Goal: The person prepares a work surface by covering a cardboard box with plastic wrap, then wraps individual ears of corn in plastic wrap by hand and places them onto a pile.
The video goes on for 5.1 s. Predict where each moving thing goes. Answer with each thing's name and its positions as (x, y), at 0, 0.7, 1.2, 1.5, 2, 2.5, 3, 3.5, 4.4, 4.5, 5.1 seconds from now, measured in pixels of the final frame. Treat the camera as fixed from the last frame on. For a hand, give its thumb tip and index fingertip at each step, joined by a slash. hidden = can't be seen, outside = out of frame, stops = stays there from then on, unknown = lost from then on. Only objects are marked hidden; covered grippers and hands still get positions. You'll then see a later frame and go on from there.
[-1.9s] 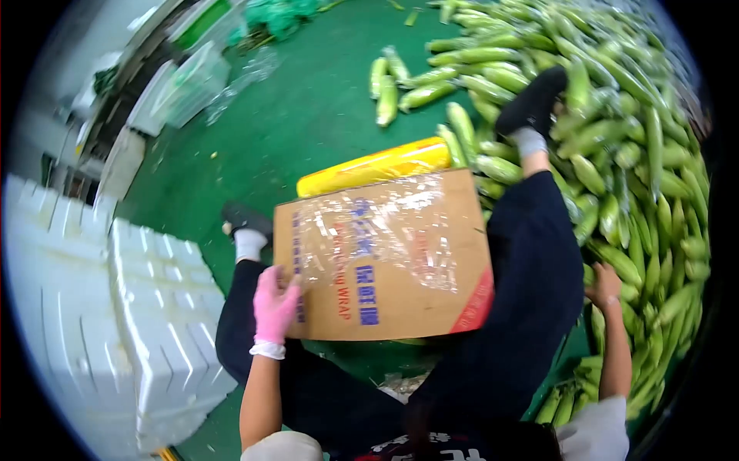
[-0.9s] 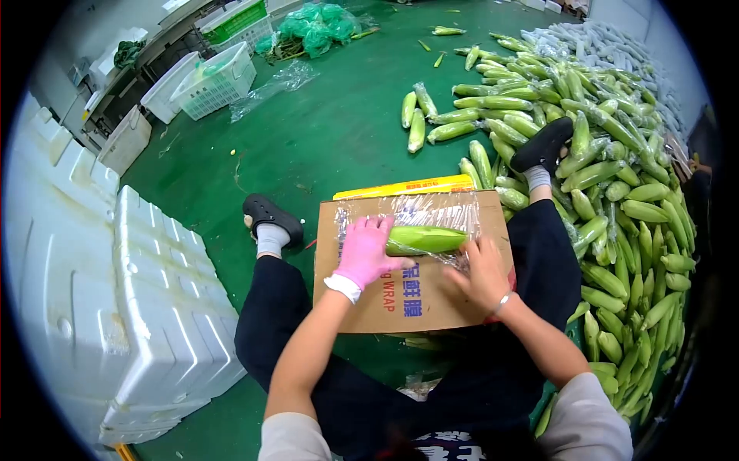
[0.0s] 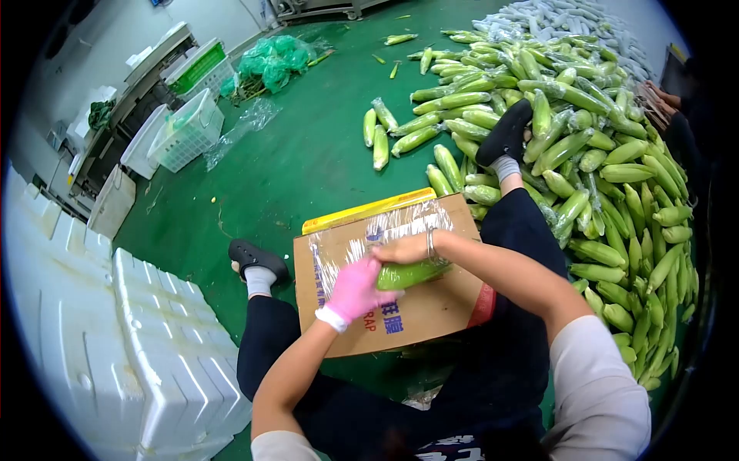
ear of green corn: (406, 273) (426, 384) (511, 362) (536, 173) hidden hidden hidden hidden hidden hidden hidden
ear of green corn: hidden hidden hidden hidden hidden (575, 221) (370, 291) (375, 268) (415, 292) (420, 326) (410, 276)
left hand: (398, 292)/(382, 263) (421, 416)/(409, 405) (508, 357)/(502, 338) (527, 157)/(533, 158) (369, 257)/(371, 259) (330, 306)/(310, 305) (284, 310)/(291, 318) (336, 319)/(326, 327) (393, 323)/(380, 292) (403, 350)/(390, 321) (396, 297)/(377, 272)
right hand: (371, 254)/(374, 255) (446, 349)/(438, 348) (525, 384)/(513, 356) (543, 199)/(536, 201) (604, 260)/(611, 245) (596, 256)/(600, 221) (396, 287)/(375, 265) (404, 288)/(391, 254) (476, 258)/(473, 257) (465, 294)/(462, 288) (363, 269)/(363, 267)

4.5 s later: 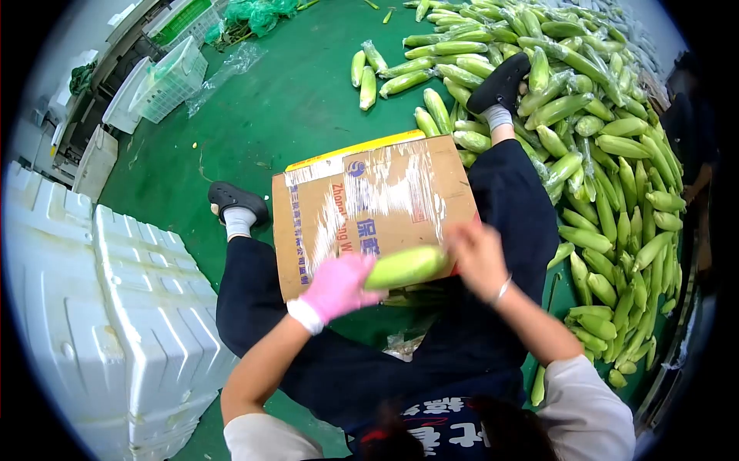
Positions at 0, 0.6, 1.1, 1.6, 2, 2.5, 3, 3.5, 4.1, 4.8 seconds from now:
ear of green corn: (402, 267) (393, 213) (424, 335) (447, 326) (530, 249) hidden hidden hidden hidden hidden
ear of green corn: hidden hidden hidden hidden hidden hidden (592, 197) (640, 172) (360, 235) (333, 231)
left hand: (382, 292)/(371, 260) (377, 235)/(358, 207) (424, 376)/(399, 369) (429, 359)/(418, 344) (544, 236)/(530, 213) (385, 234)/(381, 226) (344, 260)/(343, 255) (307, 255)/(286, 250) (279, 264)/(287, 277) (252, 253)/(261, 252)
right hand: (450, 236)/(447, 229) (343, 203)/(345, 203) (371, 253)/(356, 219) (466, 273)/(454, 286) (536, 276)/(511, 285) (594, 186)/(595, 182) (587, 207)/(597, 187) (632, 188)/(644, 158) (377, 247)/(351, 213) (353, 246)/(325, 212)

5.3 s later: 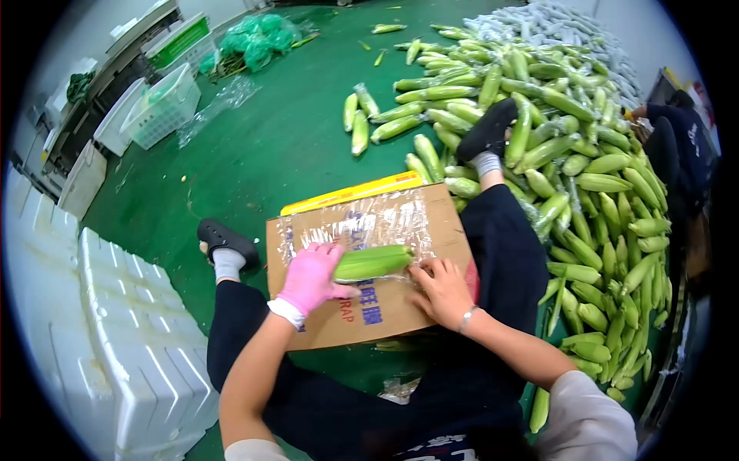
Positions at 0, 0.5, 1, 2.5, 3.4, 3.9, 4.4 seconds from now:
ear of green corn: (367, 264) (377, 312) (403, 302) hidden hidden hidden hidden
ear of green corn: hidden hidden hidden hidden (581, 200) (338, 260) (362, 251)
left hand: (355, 291)/(340, 249) (370, 336)/(357, 299) (395, 320)/(382, 310) (385, 263)/(377, 251) (301, 285)/(277, 278) (282, 280)/(283, 290) (359, 277)/(344, 237)
right hand: (416, 284)/(423, 275) (400, 305)/(408, 285) (363, 282)/(354, 271) (591, 139)/(601, 134) (579, 208)/(587, 205) (364, 271)/(349, 235) (382, 269)/(380, 240)

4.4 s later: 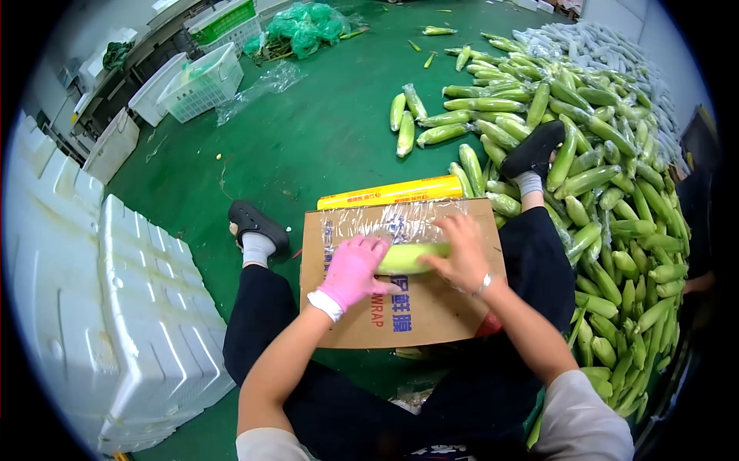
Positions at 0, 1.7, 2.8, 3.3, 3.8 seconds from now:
ear of green corn: (404, 258) (444, 375) hidden hidden hidden
ear of green corn: hidden hidden (636, 220) (391, 250) (416, 258)
left hand: (397, 284)/(388, 242) (426, 415)/(422, 407) (324, 276)/(311, 269) (341, 284)/(337, 295) (398, 275)/(387, 237)
right hand: (422, 280)/(424, 250) (463, 339)/(456, 341) (623, 218)/(630, 236) (418, 272)/(414, 236) (451, 296)/(463, 272)

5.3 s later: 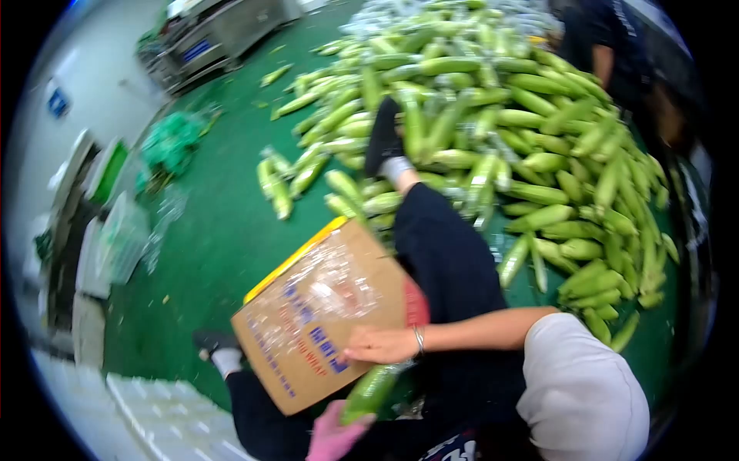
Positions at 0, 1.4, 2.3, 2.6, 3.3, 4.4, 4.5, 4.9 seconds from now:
ear of green corn: hidden (539, 135) (333, 297) (338, 286) (347, 297) (376, 192) (378, 92) (406, 64)
left hand: (375, 419)/(366, 404) (271, 389)/(266, 387) (271, 318)/(259, 312) (297, 331)/(278, 312) (312, 322)/(286, 300) (423, 233)/(388, 210) (413, 224)/(388, 197) (291, 357)/(290, 354)
right hand: (347, 354)/(348, 357) (532, 153)/(533, 132) (310, 327)/(283, 308) (361, 266)/(358, 264) (273, 302)/(283, 299) (419, 231)/(420, 231) (410, 125)/(414, 133) (528, 180)/(529, 198)

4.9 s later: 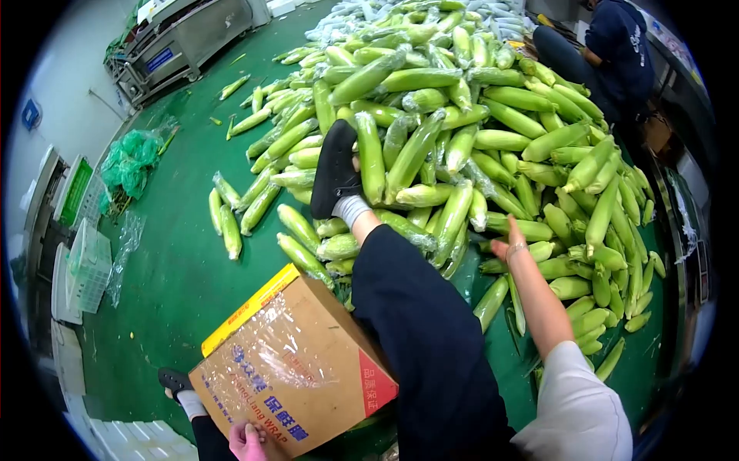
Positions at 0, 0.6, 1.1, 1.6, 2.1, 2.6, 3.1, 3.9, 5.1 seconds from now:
ear of green corn: hidden (288, 251) (253, 391) (262, 380) (265, 384) (322, 427) outside (381, 162) hidden
left hand: (250, 426)/(250, 422) (236, 421)/(215, 420) (207, 409)/(213, 404) (262, 409)/(237, 386) (268, 403)/(235, 385) (322, 443)/(314, 428) outside (368, 347)/(353, 319) (269, 448)/(274, 457)
right hand: (507, 213)/(508, 230) (319, 299)/(315, 255) (283, 388)/(248, 373) (304, 321)/(303, 318) (241, 371)/(247, 354) (295, 435)/(286, 421) (321, 438)/(291, 431) (403, 234)/(414, 229) (289, 400)/(288, 383)

